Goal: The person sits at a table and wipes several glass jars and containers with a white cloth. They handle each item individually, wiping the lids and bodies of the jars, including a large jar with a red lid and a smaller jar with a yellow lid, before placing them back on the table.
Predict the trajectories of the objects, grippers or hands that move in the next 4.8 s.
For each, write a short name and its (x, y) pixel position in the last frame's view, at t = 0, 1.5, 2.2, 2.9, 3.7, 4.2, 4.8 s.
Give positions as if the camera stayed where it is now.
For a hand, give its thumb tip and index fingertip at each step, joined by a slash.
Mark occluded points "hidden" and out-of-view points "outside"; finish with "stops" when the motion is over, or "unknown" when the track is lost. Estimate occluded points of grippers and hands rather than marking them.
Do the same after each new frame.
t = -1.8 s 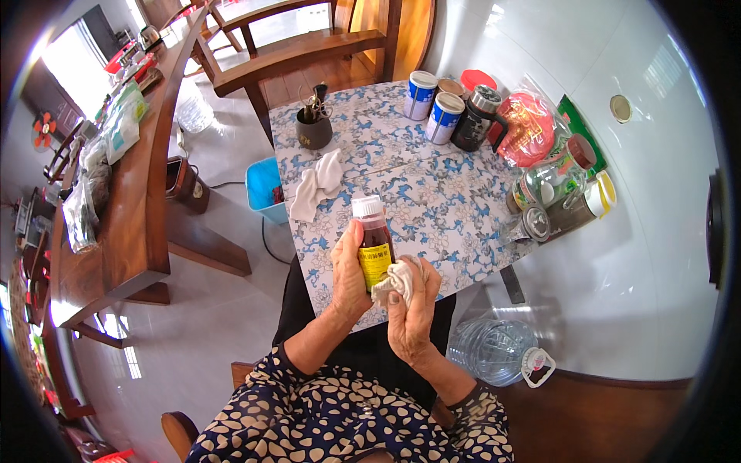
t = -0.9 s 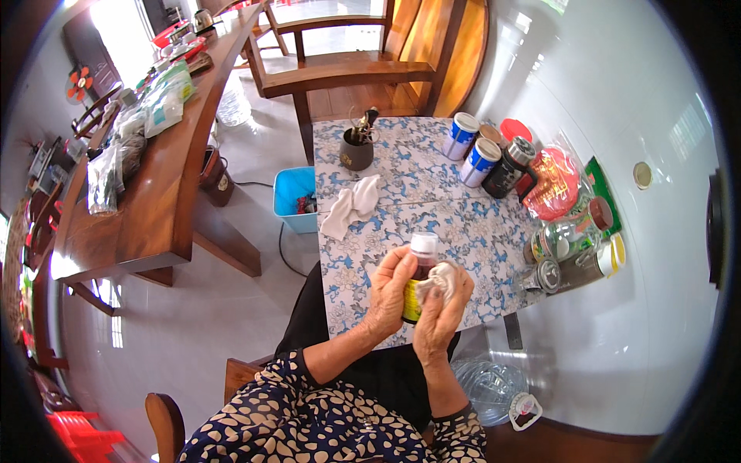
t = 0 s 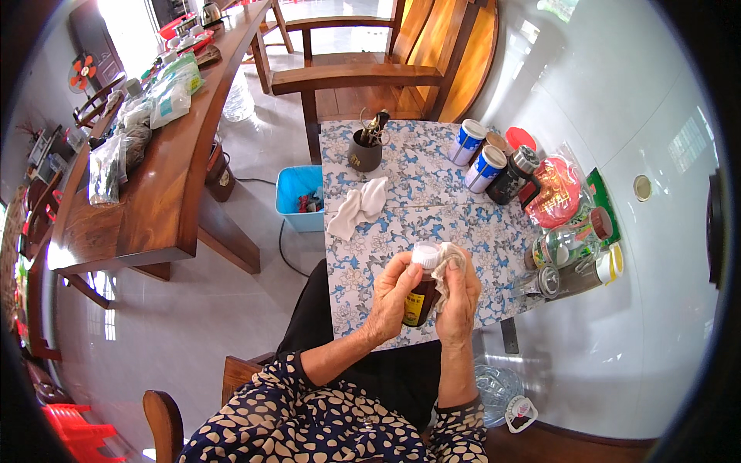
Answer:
brown bottle with white cap and yellow label: (421, 286) (390, 257) (402, 284) (414, 303) (407, 278) stops
crumpled off-white cloth: (447, 269) (398, 322) (425, 291) (439, 270) (430, 307) (418, 321) (407, 333)
left hand: (414, 265)/(427, 258) (360, 238)/(393, 240) (379, 255)/(410, 250) (403, 277)/(410, 275) (396, 253)/(404, 259) (396, 255)/(409, 256) (390, 258)/(406, 248)
right hand: (455, 261)/(444, 248) (410, 308)/(395, 303) (418, 296)/(435, 276) (448, 273)/(430, 262) (425, 315)/(439, 294) (412, 324)/(426, 306) (423, 312)/(407, 309)

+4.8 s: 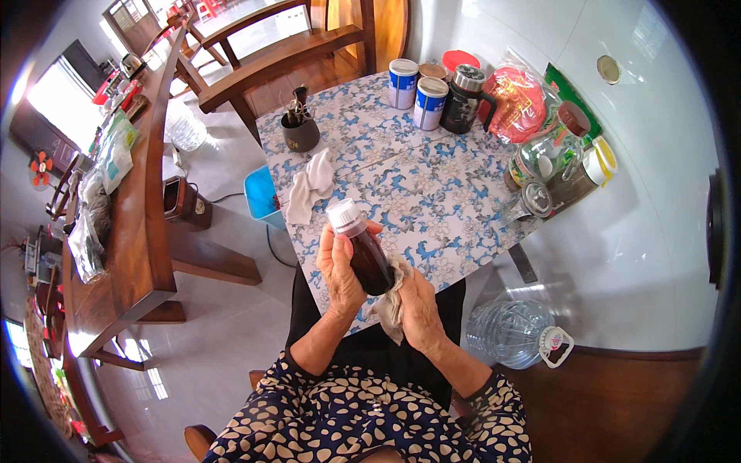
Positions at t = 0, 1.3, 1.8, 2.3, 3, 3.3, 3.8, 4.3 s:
brown bottle with white cap and yellow label: (364, 250) (384, 263) (379, 275) (388, 277) (382, 250) (370, 246) (346, 234) (352, 228)
crumpled off-white cloth: (391, 301) (411, 247) (423, 259) (421, 262) (421, 227) (399, 226) (384, 283) (375, 266)
left hand: (335, 231)/(355, 214) (382, 263)/(387, 239) (404, 289)/(398, 254) (416, 289)/(405, 256) (403, 261)/(393, 236) (375, 246)/(374, 224) (333, 216)/(339, 206) (344, 218)/(347, 205)
right hand: (401, 274)/(385, 276) (398, 255)/(397, 236) (409, 263)/(402, 247) (410, 267)/(418, 240) (429, 213)/(412, 201) (410, 223)/(387, 206) (382, 298)/(373, 272) (365, 277)/(353, 260)

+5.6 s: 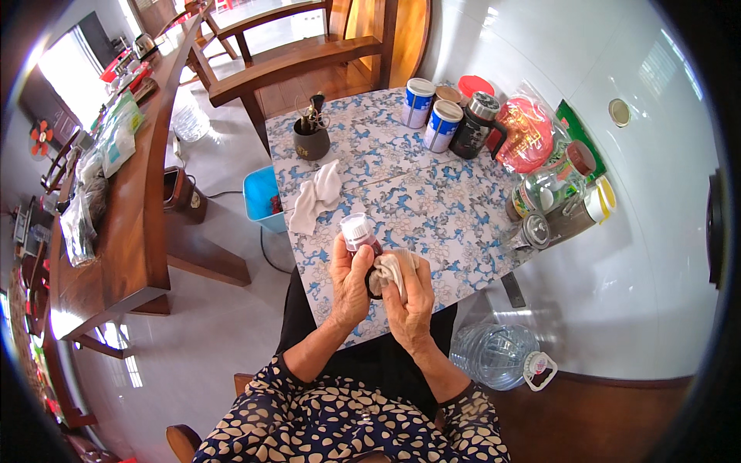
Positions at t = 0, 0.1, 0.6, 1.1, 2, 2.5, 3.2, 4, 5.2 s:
brown bottle with white cap and yellow label: (364, 249) (365, 248) (372, 245) (394, 159) (399, 118) stops
crumpled off-white cloth: (388, 272) (391, 265) (392, 297) (425, 242) (428, 251) (427, 244) (411, 239) (426, 259) (425, 243)
glass teapot with metal lid and infuser: (528, 233) (528, 233) (528, 233) (528, 233) (528, 233) (528, 233) (528, 233) (402, 240) (397, 252)
left hand: (365, 246)/(363, 229) (364, 246)/(361, 227) (372, 237)/(362, 215) (403, 159)/(394, 146) (409, 121)/(397, 106) (460, 179)/(458, 163) (507, 234)/(490, 236) (388, 244)/(371, 263) (390, 250)/(367, 271)
right hand: (390, 275)/(393, 255) (390, 269)/(390, 250) (399, 264)/(384, 259) (423, 250)/(431, 231) (422, 258)/(430, 239) (416, 257)/(428, 235) (404, 252)/(410, 239) (418, 271)/(426, 247) (423, 254)/(420, 235)

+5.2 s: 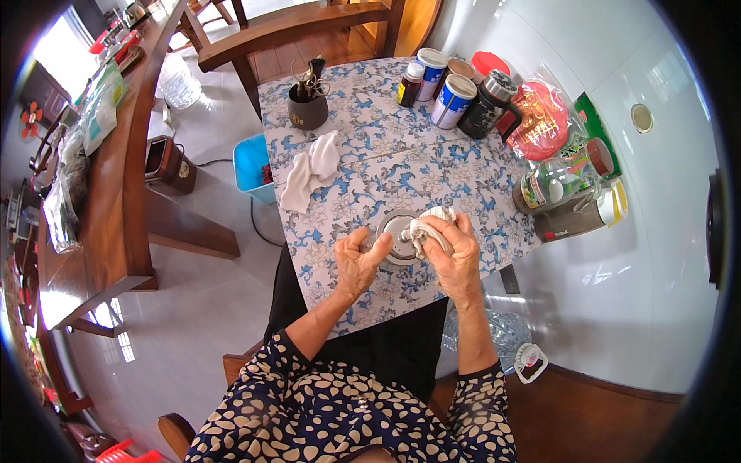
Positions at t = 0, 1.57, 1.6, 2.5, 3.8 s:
crumpled off-white cloth: (428, 229) (453, 232) (456, 229) (428, 234) (425, 223)
right hand: (426, 241)/(424, 220) (461, 250)/(471, 207) (461, 249)/(472, 206) (421, 246)/(430, 223) (437, 236)/(429, 210)

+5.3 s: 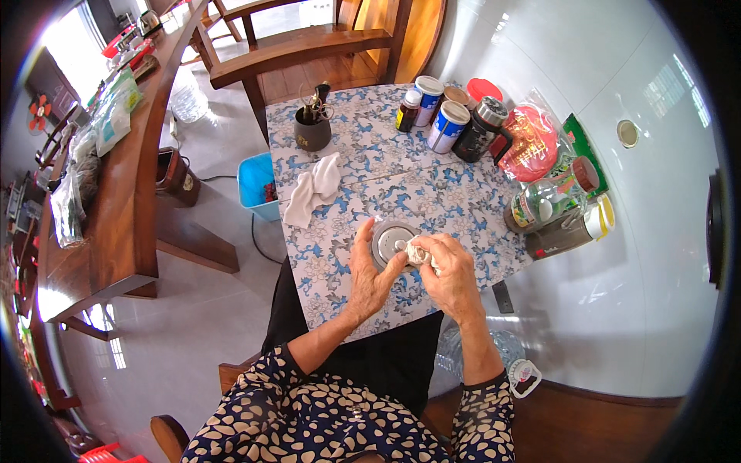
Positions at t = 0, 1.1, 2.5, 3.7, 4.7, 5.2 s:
crumpled off-white cloth: (418, 253) (410, 226) (419, 254) (420, 261) (422, 256) (408, 255)
glass teapot with metal lid and infuser: (395, 245) (403, 243) (383, 250) (377, 251) (379, 262) (380, 269)
left hand: (403, 256)/(371, 222) (410, 263)/(385, 213) (377, 242)/(371, 210) (352, 235)/(357, 213) (343, 240)/(365, 219) (358, 253)/(371, 230)
right hand: (428, 261)/(418, 241) (421, 227)/(408, 225) (417, 259)/(421, 238) (420, 263)/(429, 243) (422, 260)/(425, 242) (409, 263)/(410, 244)

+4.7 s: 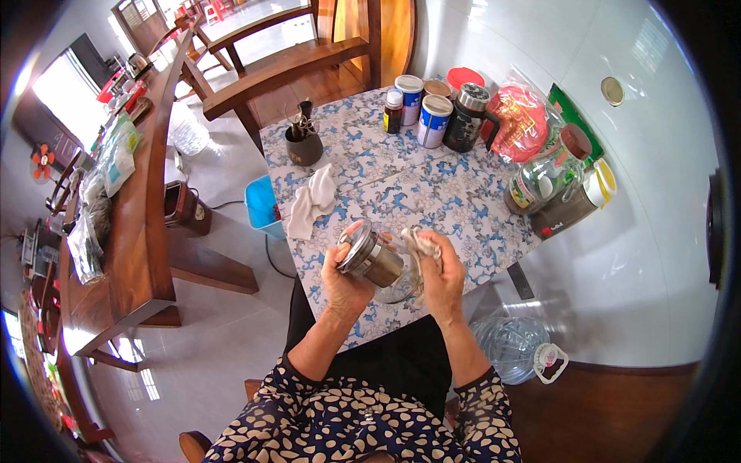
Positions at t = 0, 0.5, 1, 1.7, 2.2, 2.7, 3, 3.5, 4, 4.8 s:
crumpled off-white cloth: (420, 250) (402, 251) (431, 255) (398, 260) (390, 250) (408, 264) (407, 242) (375, 232) (216, 265) (225, 282)
glass teapot with metal lid and infuser: (379, 262) (380, 268) (392, 254) (369, 252) (369, 254) (371, 250) (371, 255) (313, 232) (176, 261) (185, 263)
left hand: (340, 244)/(361, 221) (356, 255)/(368, 231) (363, 233)/(361, 216) (366, 250)/(343, 225) (359, 249)/(343, 230) (345, 236)/(341, 223) (359, 248)/(340, 228) (301, 225)/(281, 219) (177, 256)/(164, 267) (167, 273)/(166, 270)
right hand: (421, 254)/(421, 235) (405, 258)/(402, 239) (436, 247)/(436, 234) (399, 265)/(403, 245) (392, 258)/(390, 238) (409, 269)/(411, 248) (411, 247)/(407, 227) (374, 239)/(372, 215) (226, 278)/(211, 267) (232, 295)/(219, 289)

